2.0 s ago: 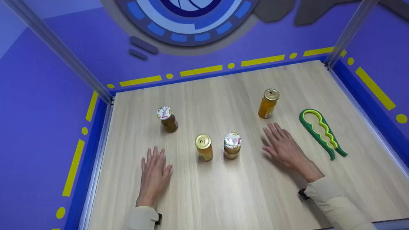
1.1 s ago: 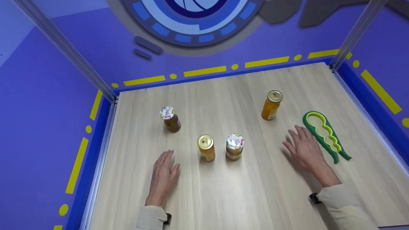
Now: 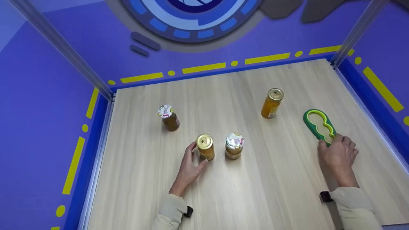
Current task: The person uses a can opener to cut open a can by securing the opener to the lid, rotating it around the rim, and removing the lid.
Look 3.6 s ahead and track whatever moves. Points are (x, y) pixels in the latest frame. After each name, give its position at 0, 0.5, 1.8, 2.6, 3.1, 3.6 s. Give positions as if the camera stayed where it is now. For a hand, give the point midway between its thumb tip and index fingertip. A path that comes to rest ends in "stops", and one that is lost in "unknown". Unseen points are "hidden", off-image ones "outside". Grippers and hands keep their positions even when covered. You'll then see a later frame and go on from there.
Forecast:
green jar opener: (323, 130) (323, 130) (287, 128) (252, 137) (222, 158) (213, 160)
orange jam jar with green label: (206, 151) (206, 151) (205, 162) (213, 170) (214, 169) hidden
gold jar lid: (204, 141) (205, 141) (204, 154) (212, 161) (214, 160) (216, 160)
left hand: (204, 152) (209, 148) (211, 158) (219, 165) (222, 166) (223, 165)
right hand: (332, 143) (329, 144) (295, 141) (263, 147) (237, 163) (228, 164)

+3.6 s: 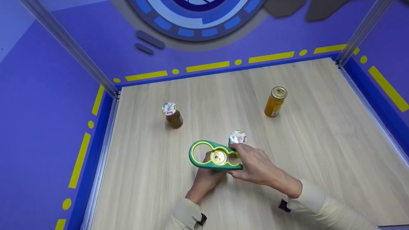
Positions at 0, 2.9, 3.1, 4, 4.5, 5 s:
green jar opener: (216, 156) (213, 183) (216, 179) (226, 173) (228, 173) (230, 172)
orange jam jar with green label: hidden hidden (213, 186) (200, 154) (201, 134) (205, 115)
gold jar lid: (219, 157) (217, 181) (221, 178) (230, 173) (232, 173) (234, 172)
right hand: (230, 161) (235, 179) (239, 177) (248, 175) stops

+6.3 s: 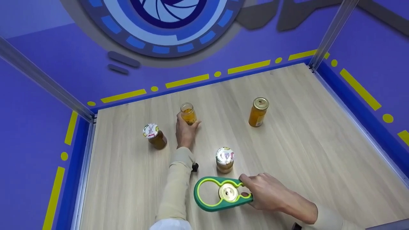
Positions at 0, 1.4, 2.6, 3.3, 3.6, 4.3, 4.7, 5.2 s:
green jar opener: (224, 193) (218, 192) (214, 202) (216, 199) (220, 197) (221, 198) stops
gold jar lid: (228, 192) (223, 193) (217, 201) (216, 199) (210, 193) (180, 166) (181, 146) (192, 140)
left hand: (194, 119) (211, 165) (218, 191) (219, 197) (212, 190) (182, 159) (180, 145) (190, 140)
right hand: (244, 193) (241, 194) (234, 201) (236, 199) (239, 198) stops

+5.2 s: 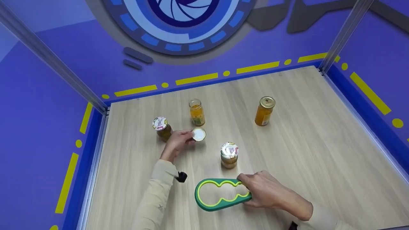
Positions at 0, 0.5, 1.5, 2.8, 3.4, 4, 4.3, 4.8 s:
green jar opener: (223, 194) (223, 194) (225, 194) (229, 180) (230, 162) (230, 154) stops
left hand: (197, 135) (200, 134) (199, 135) (230, 156) (238, 156) (240, 160) stops
right hand: (244, 194) (244, 195) (246, 194) (246, 182) (249, 169) (247, 160) stops

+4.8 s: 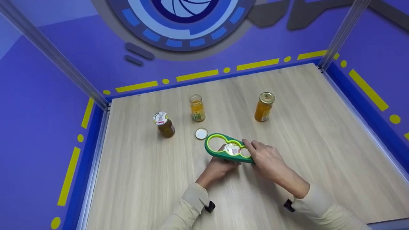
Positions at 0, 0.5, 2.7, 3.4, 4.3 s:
right hand: (249, 152) (250, 160) (253, 150) (253, 153) (254, 155)

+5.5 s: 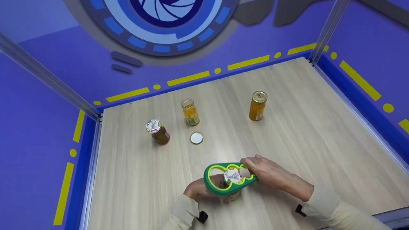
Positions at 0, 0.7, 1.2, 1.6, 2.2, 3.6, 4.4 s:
green jar opener: (231, 176) (247, 155) (254, 151) (259, 150) (260, 149) (262, 147) (254, 146)
amber jam jar: (229, 187) (222, 172) (222, 148) (220, 130) (221, 114) (219, 108) (218, 108)
white patterned jar lid: (233, 176) (249, 155) (256, 152) (261, 151) (262, 150) (263, 148) (255, 147)
left hand: (238, 191) (230, 174) (230, 149) (226, 132) (224, 116) (218, 117) (223, 137)
right hand: (247, 169) (265, 159) (272, 158) (278, 157) (277, 157) (279, 155) (271, 152)

